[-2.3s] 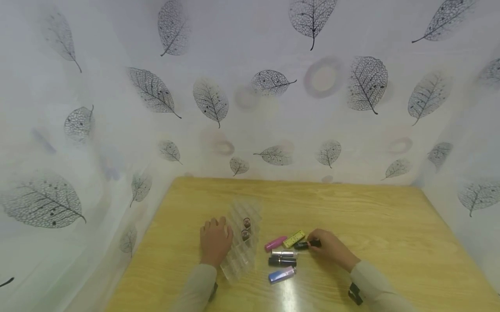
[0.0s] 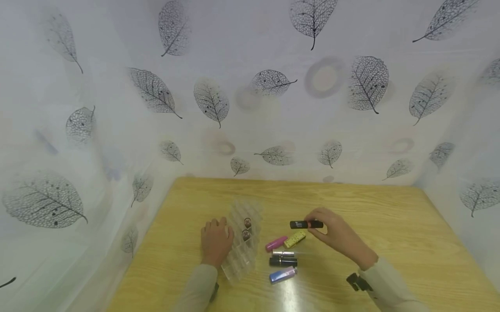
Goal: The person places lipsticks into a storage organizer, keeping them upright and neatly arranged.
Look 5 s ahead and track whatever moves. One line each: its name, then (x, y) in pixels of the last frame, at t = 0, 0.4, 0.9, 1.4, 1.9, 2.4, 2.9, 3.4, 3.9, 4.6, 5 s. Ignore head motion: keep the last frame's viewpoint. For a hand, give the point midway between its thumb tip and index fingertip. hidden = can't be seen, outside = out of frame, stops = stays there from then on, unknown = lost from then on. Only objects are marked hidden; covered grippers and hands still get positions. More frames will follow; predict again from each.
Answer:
black lipstick with orange band: (306, 224) (305, 223) (304, 224) (304, 225) (302, 227) (299, 225) (300, 226) (300, 227) (296, 227) (267, 222) (256, 220)
left hand: (227, 225) (226, 224) (264, 215) (296, 228) (296, 234) (300, 234) (285, 239) (236, 219) (229, 219) (227, 223) (226, 224)
right hand: (307, 228) (307, 226) (305, 227) (305, 229) (302, 228) (297, 228) (299, 227) (298, 228) (293, 229) (265, 223) (253, 221)

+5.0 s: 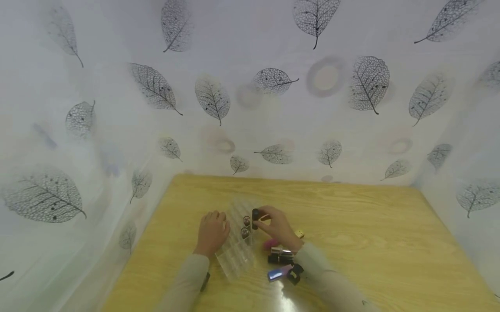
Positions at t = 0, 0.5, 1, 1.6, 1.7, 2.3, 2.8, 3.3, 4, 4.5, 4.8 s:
right hand: (253, 219) (250, 222) (251, 225) (250, 227) (249, 227) (254, 225) (270, 223) (289, 228) (299, 237) stops

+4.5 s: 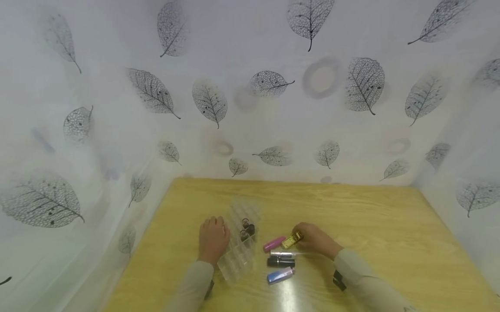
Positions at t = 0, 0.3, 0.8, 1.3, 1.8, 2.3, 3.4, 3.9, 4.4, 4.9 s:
square gold lipstick: (292, 240) (292, 241) (292, 241) (291, 242) (292, 242) (291, 243) (293, 227) (295, 221) stops
left hand: (223, 226) (223, 226) (222, 226) (223, 227) (222, 226) (222, 227) (222, 227) (222, 227) (219, 220) (268, 227)
right hand: (297, 242) (296, 242) (295, 241) (295, 242) (294, 244) (293, 245) (293, 230) (293, 224) stops

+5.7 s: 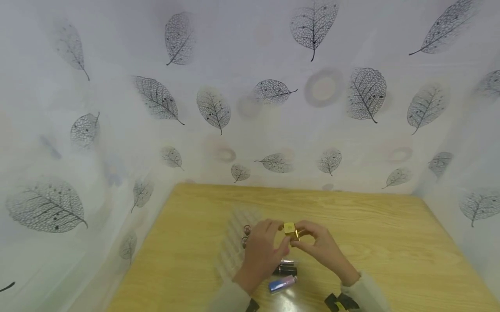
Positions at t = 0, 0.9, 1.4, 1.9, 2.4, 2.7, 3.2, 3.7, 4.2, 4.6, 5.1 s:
square gold lipstick: (291, 231) (294, 232) (295, 235) (288, 236) (287, 236) (287, 233) (286, 231) (285, 228) (277, 228) (268, 229) (257, 222)
left hand: (287, 232) (288, 241) (286, 241) (287, 237) (287, 234) (287, 230) (287, 228) (265, 229) (228, 223) (223, 230) (223, 233)
right hand: (290, 237) (290, 237) (294, 234) (291, 239) (291, 239) (289, 237) (288, 235) (284, 232) (276, 231) (266, 231) (256, 222)

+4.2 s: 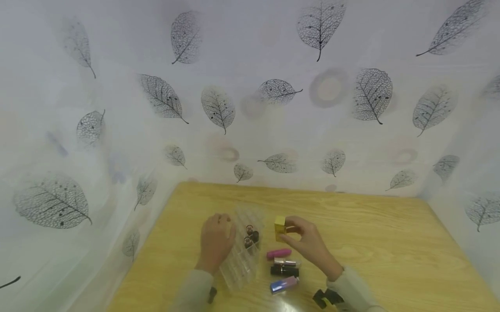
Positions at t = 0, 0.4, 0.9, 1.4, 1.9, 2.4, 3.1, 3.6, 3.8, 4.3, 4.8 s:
square gold lipstick: (280, 228) (271, 230) (260, 222) (253, 215) (250, 210) (253, 211) (254, 211) (254, 211) (254, 211) (254, 215) (253, 218)
left hand: (231, 223) (226, 230) (226, 233) stops
right hand: (279, 231) (269, 232) (259, 222) (250, 215) (248, 211) (250, 212) (249, 214) (250, 216) stops

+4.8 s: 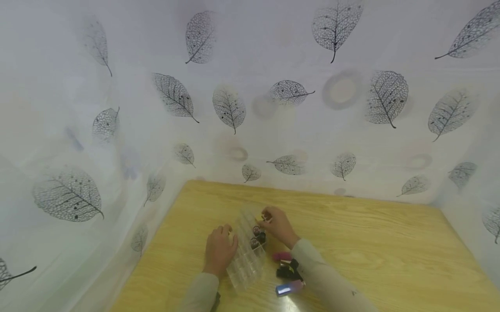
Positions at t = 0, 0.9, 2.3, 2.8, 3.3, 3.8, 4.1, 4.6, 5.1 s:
silver lipstick: (293, 265) (293, 265) (294, 266) (294, 266) (295, 265) (295, 264) (296, 261) (295, 247) (295, 238)
right hand: (260, 220) (299, 251) (296, 265) (297, 264) (298, 264) (299, 264) (300, 261) (301, 250) (301, 242)

